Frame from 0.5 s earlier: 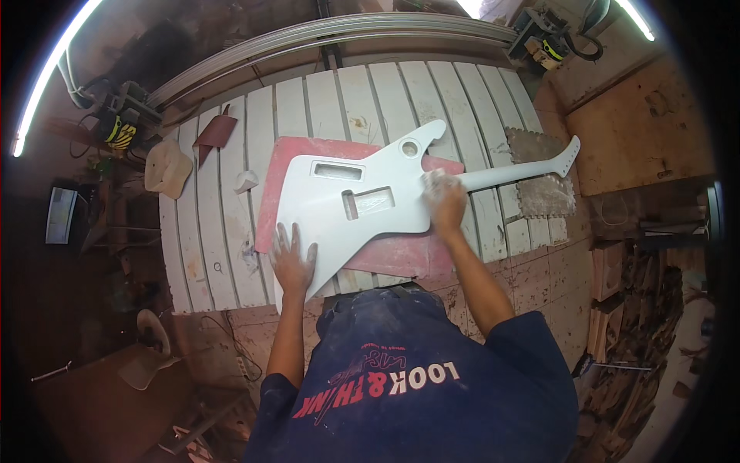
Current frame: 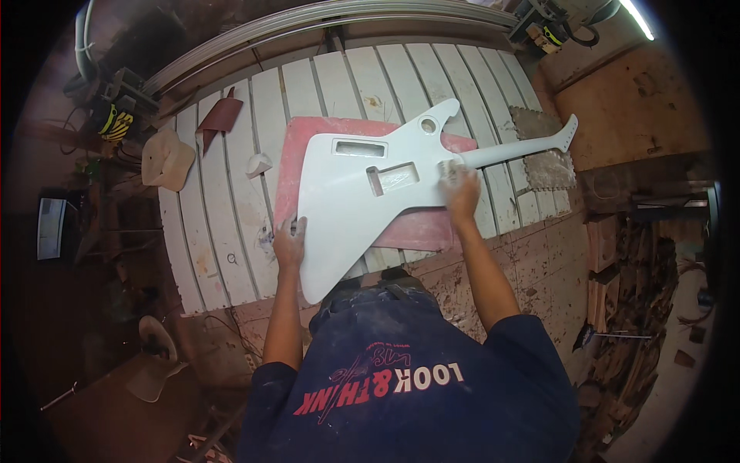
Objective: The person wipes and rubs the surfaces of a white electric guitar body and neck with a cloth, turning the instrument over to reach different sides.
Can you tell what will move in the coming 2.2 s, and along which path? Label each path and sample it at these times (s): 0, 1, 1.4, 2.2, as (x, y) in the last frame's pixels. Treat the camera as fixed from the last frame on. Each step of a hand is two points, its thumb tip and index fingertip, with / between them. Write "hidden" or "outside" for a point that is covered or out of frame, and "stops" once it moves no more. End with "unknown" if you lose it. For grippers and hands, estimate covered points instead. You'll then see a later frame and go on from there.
white wiping cloth: (452, 174) (324, 260) (319, 280) (424, 192)
left hand: (303, 220)/(293, 214) (296, 222)/(283, 200) (296, 222)/(285, 200) (342, 180)/(331, 153)
right hand: (435, 184)/(442, 173) (324, 270)/(316, 251) (321, 287)/(311, 270) (399, 204)/(405, 192)

